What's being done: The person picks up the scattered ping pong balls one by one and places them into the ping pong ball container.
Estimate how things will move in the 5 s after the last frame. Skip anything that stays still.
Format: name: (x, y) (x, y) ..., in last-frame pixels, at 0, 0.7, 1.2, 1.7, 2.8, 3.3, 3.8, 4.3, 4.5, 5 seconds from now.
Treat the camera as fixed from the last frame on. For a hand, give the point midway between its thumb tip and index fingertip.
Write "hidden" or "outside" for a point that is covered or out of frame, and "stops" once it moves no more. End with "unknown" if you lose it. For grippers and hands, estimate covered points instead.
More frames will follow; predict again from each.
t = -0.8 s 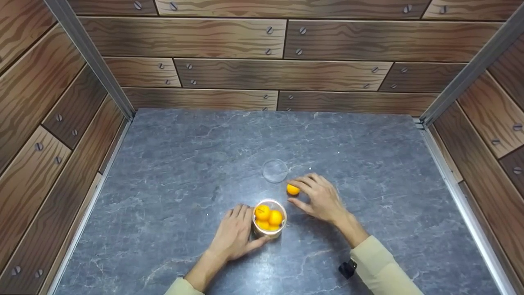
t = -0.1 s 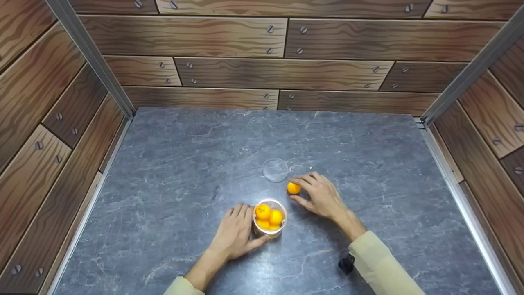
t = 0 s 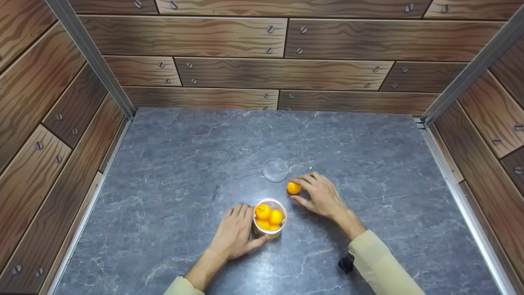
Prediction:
orange ping pong ball: (294, 188) (293, 188) (293, 188) (294, 189) (298, 191) (295, 193) (291, 195) (286, 200) (282, 205) (277, 213)
right hand: (297, 192) (296, 191) (296, 191) (297, 192) (300, 194) (299, 196) (295, 199) (289, 205) (286, 208) (280, 216)

